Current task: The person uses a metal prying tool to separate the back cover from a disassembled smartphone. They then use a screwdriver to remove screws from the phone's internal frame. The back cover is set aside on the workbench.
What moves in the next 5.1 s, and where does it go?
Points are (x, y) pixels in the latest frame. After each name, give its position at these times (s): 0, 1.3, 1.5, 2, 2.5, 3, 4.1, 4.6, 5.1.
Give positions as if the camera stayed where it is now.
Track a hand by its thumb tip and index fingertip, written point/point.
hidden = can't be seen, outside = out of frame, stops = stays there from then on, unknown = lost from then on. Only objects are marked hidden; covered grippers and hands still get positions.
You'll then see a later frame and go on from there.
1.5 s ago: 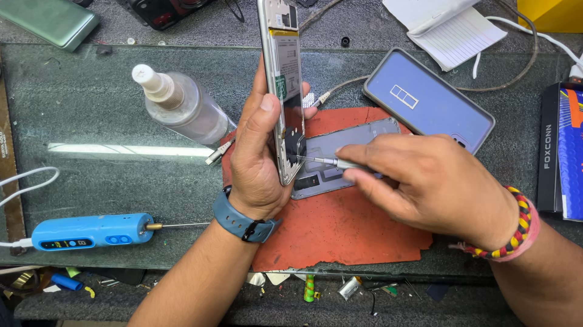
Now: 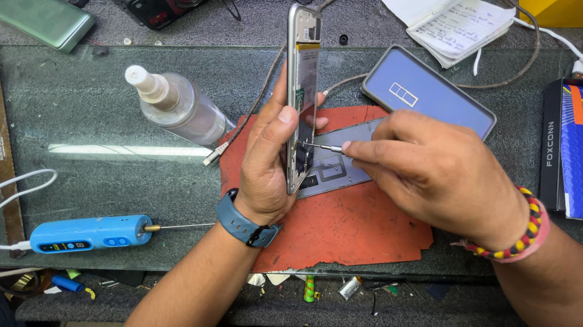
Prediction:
silver precision screwdriver: (348, 150) (356, 153) (353, 153) (356, 149) (353, 149) (357, 152) (358, 152) (357, 151) (361, 147)
left hand: (286, 113)/(296, 59) (284, 112)/(293, 58) (284, 111)/(292, 59) (280, 108)/(293, 57) (284, 111)/(299, 62) (288, 113)/(298, 63) (285, 114)/(297, 66) (285, 115)/(297, 64) (273, 106)/(293, 61)
right hand: (360, 169)/(354, 149) (357, 182)/(355, 124) (364, 170)/(353, 147) (363, 161)/(359, 141) (368, 163)/(360, 149) (358, 170)/(360, 142) (357, 173)/(355, 126) (359, 178)/(356, 131) (364, 160)/(374, 145)

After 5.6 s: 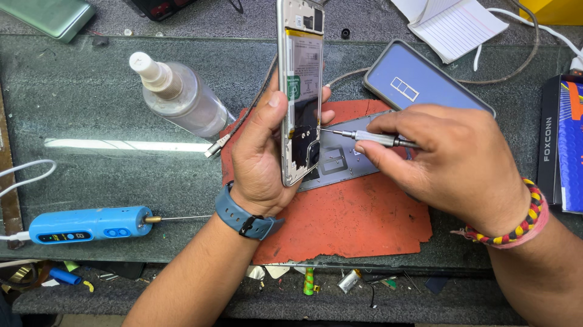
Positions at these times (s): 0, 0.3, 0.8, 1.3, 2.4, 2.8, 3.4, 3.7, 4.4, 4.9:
opened smartphone with exposed battery: (302, 89) (306, 91) (306, 90) (305, 89) (299, 87) (293, 87) stops
silver precision screwdriver: (366, 137) (360, 137) (366, 139) (366, 139) (345, 177) (337, 181) (345, 179) stops
left hand: (276, 96)/(298, 54) (281, 98)/(303, 55) (281, 97)/(302, 54) (281, 97)/(301, 53) (274, 91)/(293, 52) (276, 95)/(289, 49) (274, 97)/(281, 48) (274, 97)/(279, 49) (272, 95)/(281, 47) (271, 96)/(286, 51)
right hand: (365, 148)/(375, 131) (368, 156)/(365, 135) (370, 158)/(362, 119) (365, 157)/(364, 121) (350, 190)/(362, 172) (346, 198)/(345, 177) (347, 200)/(340, 155) (348, 202)/(344, 159) (362, 196)/(353, 178) (354, 196)/(347, 172)

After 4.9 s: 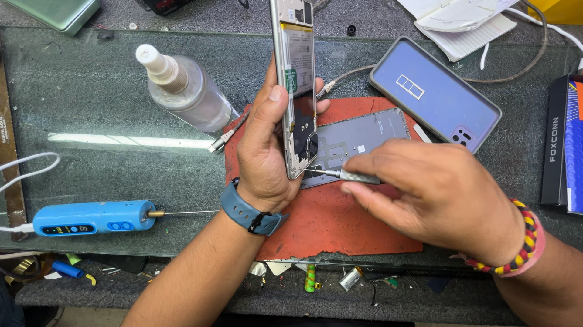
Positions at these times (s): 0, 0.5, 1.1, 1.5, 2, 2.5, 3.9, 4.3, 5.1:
opened smartphone with exposed battery: (296, 84) (293, 85) (294, 84) (294, 84) (296, 84) (302, 84) (303, 85) (309, 90) (313, 91)
silver precision screwdriver: (351, 175) (342, 176) (347, 175) (351, 173) (350, 164) (348, 166) (355, 157) (356, 153) (360, 158)
left hand: (275, 93)/(291, 47) (276, 93)/(288, 45) (276, 91)/(288, 43) (275, 92)/(286, 43) (276, 92)/(289, 46) (284, 94)/(293, 47) (286, 96)/(292, 48) (293, 105)/(300, 51) (300, 108)/(300, 59)
right hand: (357, 195)/(351, 170) (348, 194)/(341, 169) (353, 198)/(344, 158) (354, 199)/(348, 155) (361, 180)/(356, 161) (360, 183)/(354, 164) (371, 174)/(367, 160) (368, 166)/(367, 151) (368, 176)/(358, 145)

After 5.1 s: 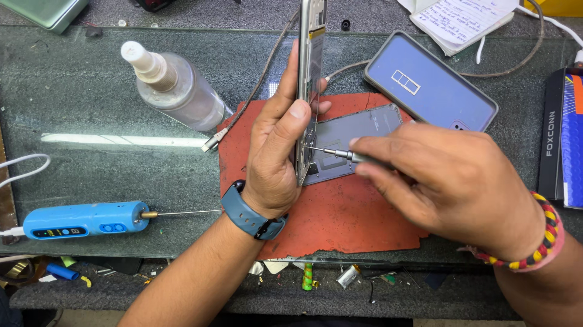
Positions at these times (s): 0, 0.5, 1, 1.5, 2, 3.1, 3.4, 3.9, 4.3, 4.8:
opened smartphone with exposed battery: (311, 89) (310, 89) (311, 90) (310, 90) (305, 86) (310, 88) (321, 93) (332, 99) stops
silver precision screwdriver: (359, 157) (360, 157) (362, 157) (372, 146) (364, 146) hidden hidden hidden hidden hidden
left hand: (298, 107)/(297, 56) (297, 107)/(297, 58) (298, 108)/(298, 58) (299, 109)/(297, 57) (294, 105)/(289, 50) (299, 105)/(297, 52) (310, 113)/(310, 59) (323, 123)/(323, 68) (322, 123)/(324, 67) (327, 126)/(329, 70)
right hand: (367, 175)/(357, 143) (364, 183)/(359, 140) (366, 182)/(365, 139) (375, 160)/(372, 133) (378, 154)/(382, 147) (363, 148)/(374, 142) (330, 156)/(338, 138) (333, 148)/(338, 135) stops

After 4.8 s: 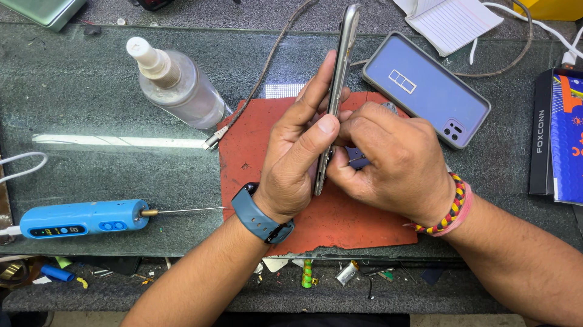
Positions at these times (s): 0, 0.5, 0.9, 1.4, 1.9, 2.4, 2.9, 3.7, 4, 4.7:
opened smartphone with exposed battery: (336, 98) (330, 95) (335, 97) (336, 98) (328, 93) (316, 90) (306, 87) (320, 92) (321, 92) (315, 91)
silver precision screwdriver: hidden hidden hidden hidden hidden hidden (363, 154) (343, 174) (342, 171) (346, 186)
left hand: (328, 124)/(329, 69) (319, 116)/(320, 64) (325, 121)/(326, 67) (324, 120)/(328, 66) (313, 112)/(319, 60) (292, 96)/(309, 51) (278, 92)/(299, 50) (303, 108)/(307, 58) (304, 108)/(307, 59) (306, 107)/(302, 59)
right hand: (334, 147)/(341, 135) (336, 147)/(343, 136) (336, 142)/(341, 131) (337, 142)/(344, 132) (352, 136)/(353, 129) (346, 156)/(342, 137) (376, 163)/(362, 141) (324, 175)/(332, 158) (323, 170)/(337, 154) (322, 184)/(329, 170)

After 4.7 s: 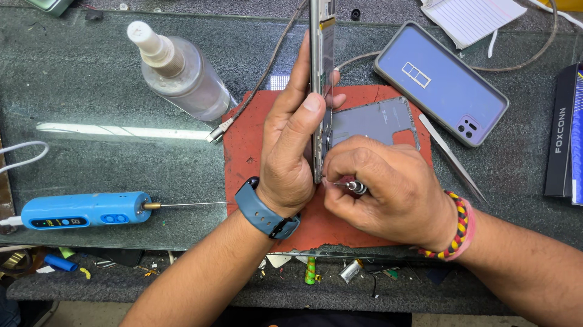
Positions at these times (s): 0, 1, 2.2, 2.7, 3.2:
opened smartphone with exposed battery: (322, 84) (306, 81) (299, 79) (307, 84) (306, 81)
silver precision screwdriver: (353, 186) (367, 139) (370, 163) (358, 167) outside
left hand: (312, 102)/(308, 50) (277, 85)/(295, 36) (268, 81)/(296, 47) (287, 88)/(299, 44) (284, 80)/(300, 38)
right hand: (327, 183)/(335, 169) (354, 154)/(364, 148) (373, 177)/(372, 158) (365, 181)/(369, 165) (373, 3)/(376, 1)

